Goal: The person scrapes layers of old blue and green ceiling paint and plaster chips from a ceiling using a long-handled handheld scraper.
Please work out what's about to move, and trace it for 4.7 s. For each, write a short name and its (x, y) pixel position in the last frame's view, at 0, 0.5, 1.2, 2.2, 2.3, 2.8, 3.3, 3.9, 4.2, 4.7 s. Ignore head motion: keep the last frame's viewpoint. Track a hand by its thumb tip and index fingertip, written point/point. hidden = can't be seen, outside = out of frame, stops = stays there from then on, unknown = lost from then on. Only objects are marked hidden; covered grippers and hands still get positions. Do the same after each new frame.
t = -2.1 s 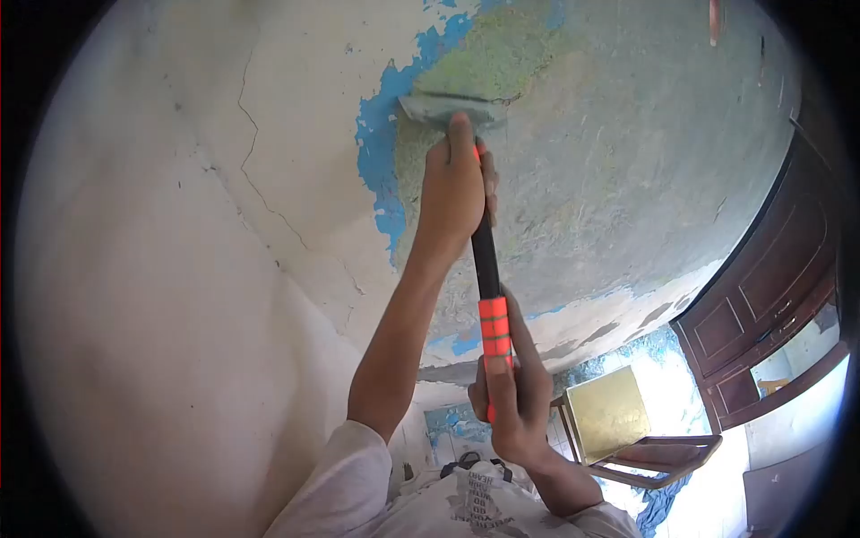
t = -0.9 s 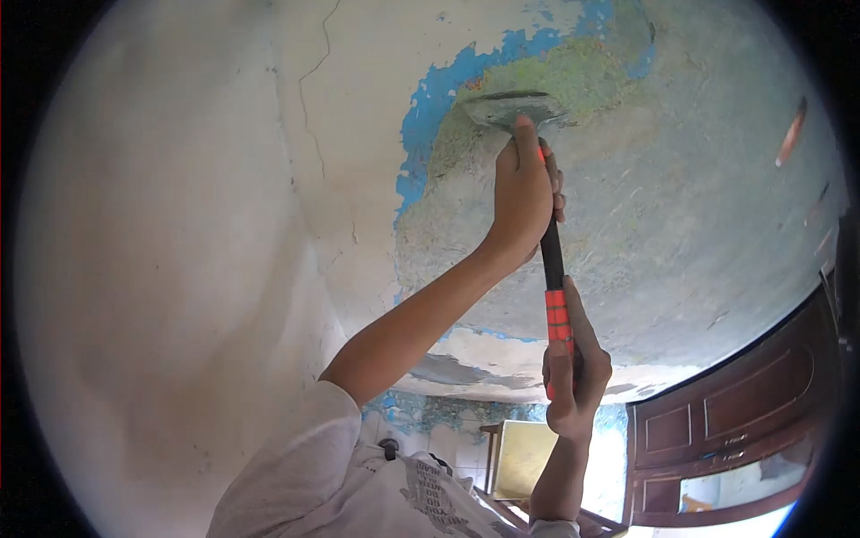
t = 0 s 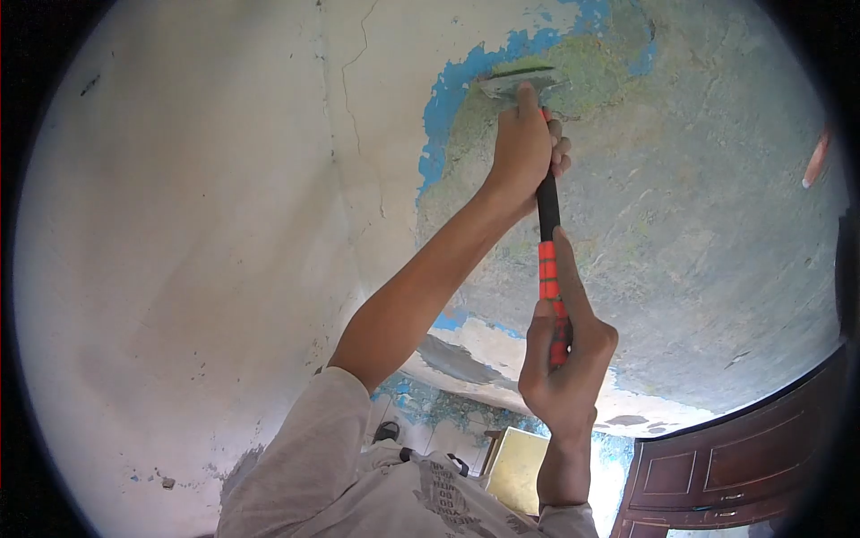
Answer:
long scraper with orange and black handle: (547, 210) (543, 217) (541, 210) (525, 213) (528, 209) (525, 213) (512, 223) (488, 225) (469, 266) (445, 224)
left hand: (525, 84)/(548, 121) (530, 95)/(550, 133) (528, 85)/(550, 126) (532, 94)/(547, 133) (531, 87)/(547, 127) (532, 90)/(546, 133) (527, 103)/(537, 148) (515, 113)/(518, 160) (491, 195)/(495, 229) (402, 299)/(416, 317)
right hand: (554, 306)/(568, 238) (533, 321)/(561, 249) (537, 312)/(558, 244) (513, 317)/(537, 251) (514, 316)/(545, 246) (504, 313)/(540, 247) (490, 321)/(523, 261) (456, 321)/(494, 268) (448, 305)/(463, 287) (459, 185)/(449, 180)

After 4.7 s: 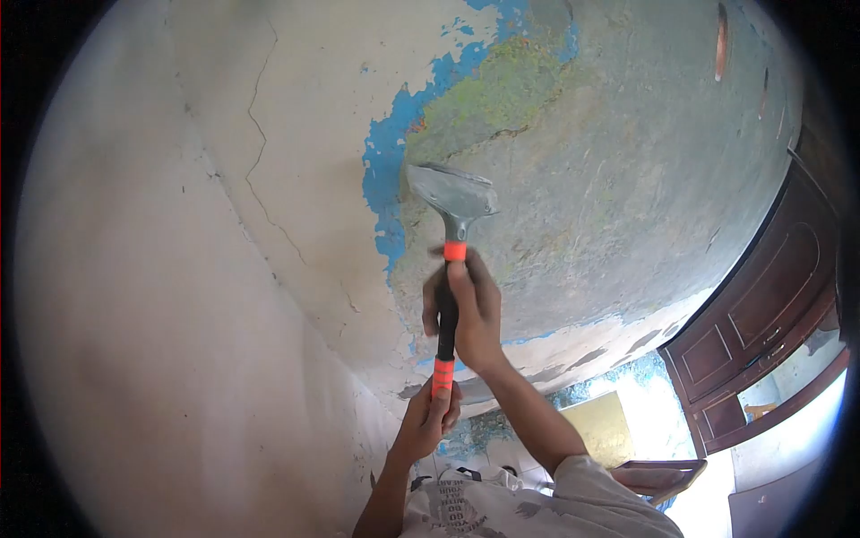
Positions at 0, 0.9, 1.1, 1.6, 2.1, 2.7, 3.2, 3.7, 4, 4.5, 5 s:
long scraper with orange and black handle: (449, 299) (437, 288) (439, 278) (438, 294) (438, 297) (440, 296) (436, 292) (450, 306) (482, 361) (455, 344) (457, 342)
left hand: (445, 389)/(459, 393) (426, 371)/(447, 399) (426, 366)/(447, 394) (426, 380)/(450, 410) (424, 382)/(447, 411) (423, 380)/(447, 410) (422, 380)/(445, 410) (444, 371)/(467, 388) (446, 375)/(467, 368) (448, 293)/(456, 306) (444, 290)/(457, 315)
right hand: (460, 259)/(434, 255) (445, 173)/(426, 201) (448, 156)/(433, 188) (442, 174)/(431, 206) (442, 180)/(432, 213) (444, 171)/(433, 205) (444, 170)/(432, 206) (440, 282)/(434, 303) (477, 368)/(474, 376) (458, 393)/(454, 401) (457, 396)/(455, 401)

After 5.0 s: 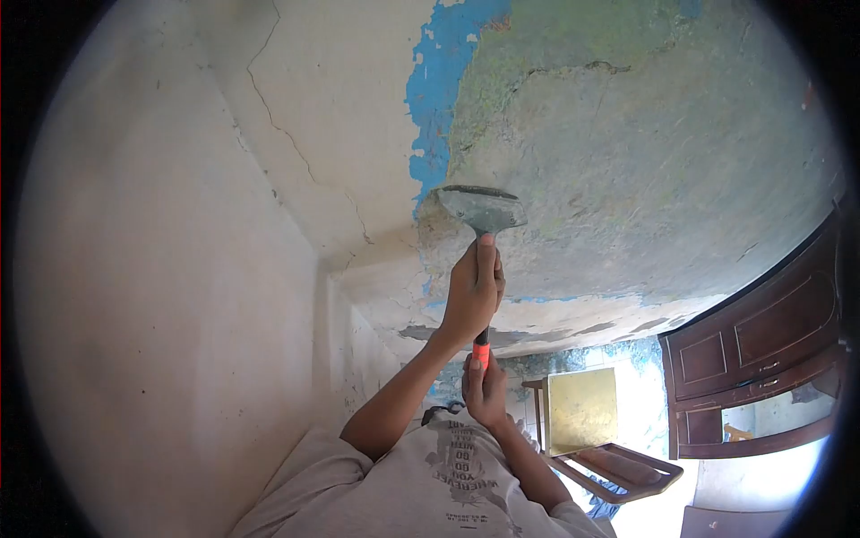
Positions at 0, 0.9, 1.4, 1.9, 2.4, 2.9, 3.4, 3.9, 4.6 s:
long scraper with orange and black handle: (485, 299) (474, 300) (481, 294) (509, 291) (517, 278) (525, 280) (516, 271) (528, 280) (496, 278)
left hand: (485, 236)/(494, 269) (481, 237)/(484, 268) (483, 229)/(490, 266) (472, 227)/(504, 258) (463, 219)/(505, 244) (462, 221)/(507, 244) (448, 216)/(496, 236) (488, 212)/(520, 244) (481, 336)/(494, 348)
right hand: (472, 359)/(467, 362) (460, 363)/(455, 366) (468, 363)/(463, 371) (532, 361)/(541, 333) (563, 350)/(568, 320) (576, 351)/(583, 318) (576, 340)/(580, 304) (553, 348)/(548, 320) (524, 238)/(493, 238)

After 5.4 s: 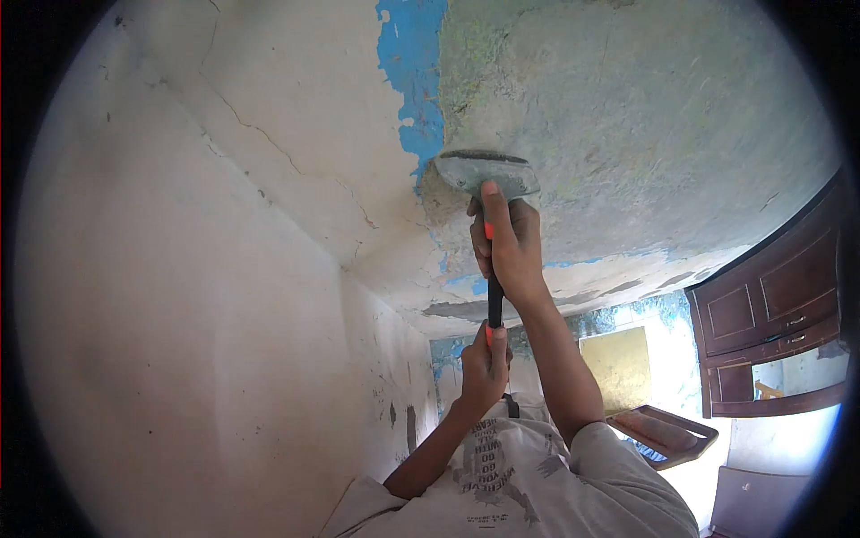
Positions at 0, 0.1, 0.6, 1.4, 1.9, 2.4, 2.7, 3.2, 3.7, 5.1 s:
long scraper with orange and black handle: (494, 266) (495, 266) (492, 267) (493, 265) (493, 263) (535, 293) (529, 312) (541, 254) (532, 248) (526, 244)
left hand: (498, 328)/(504, 344) (500, 328)/(505, 344) (496, 328)/(501, 344) (497, 328)/(502, 346) (496, 326)/(501, 345) (484, 318)/(504, 308) (524, 270)/(538, 275) (507, 171)/(548, 197) (494, 158)/(533, 201) (493, 155)/(528, 201)
right hand: (493, 184)/(474, 224) (493, 178)/(473, 220) (490, 183)/(472, 225) (489, 183)/(473, 226) (489, 179)/(475, 223) (527, 291)/(526, 307) (518, 327)/(519, 323) (551, 342)/(543, 319) (540, 351)/(550, 306) (533, 350)/(541, 308)

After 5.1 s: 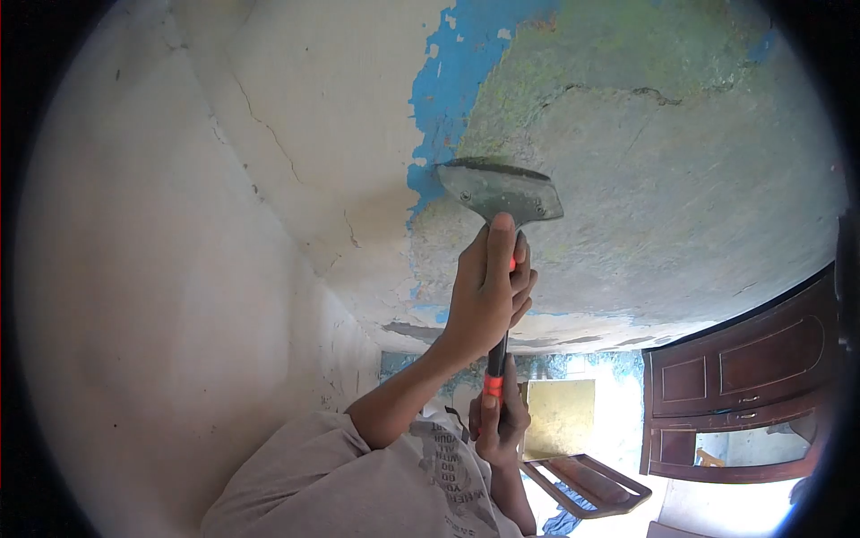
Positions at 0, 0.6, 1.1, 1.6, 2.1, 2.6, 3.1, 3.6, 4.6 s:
long scraper with orange and black handle: (504, 304) (499, 309) (499, 310) (503, 333) (497, 301) (490, 308) (486, 306) (487, 303) (488, 299)
left hand: (498, 220)/(517, 269) (495, 218)/(514, 273) (496, 218)/(514, 269) (481, 278)/(526, 300) (480, 231)/(510, 273) (480, 224)/(503, 277) (476, 218)/(498, 275) (481, 218)/(502, 273) (480, 207)/(505, 267)
right hand: (487, 399)/(502, 360) (484, 403)/(501, 362) (481, 402)/(497, 363) (481, 404)/(497, 379) (483, 399)/(501, 361) (473, 402)/(495, 362) (465, 398)/(494, 357) stops

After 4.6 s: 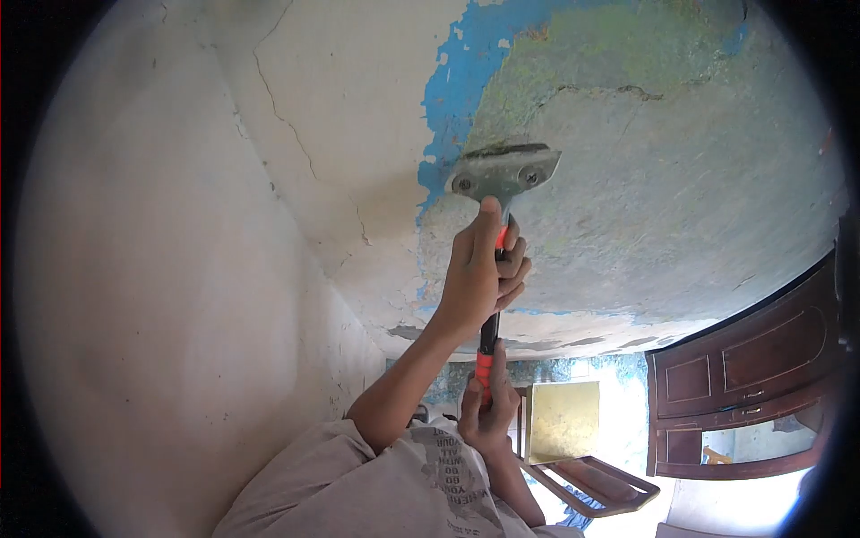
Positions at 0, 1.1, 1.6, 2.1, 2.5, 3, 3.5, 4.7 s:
long scraper with orange and black handle: (494, 285) (494, 288) (495, 278) (497, 284) (497, 275) (497, 276) (506, 264) (501, 274)
left hand: (486, 196)/(510, 252) (488, 198)/(509, 252) (489, 178)/(508, 241) (495, 186)/(511, 246) (491, 235)/(518, 270) (493, 237)/(509, 281) (505, 218)/(518, 269) (498, 232)/(513, 279)

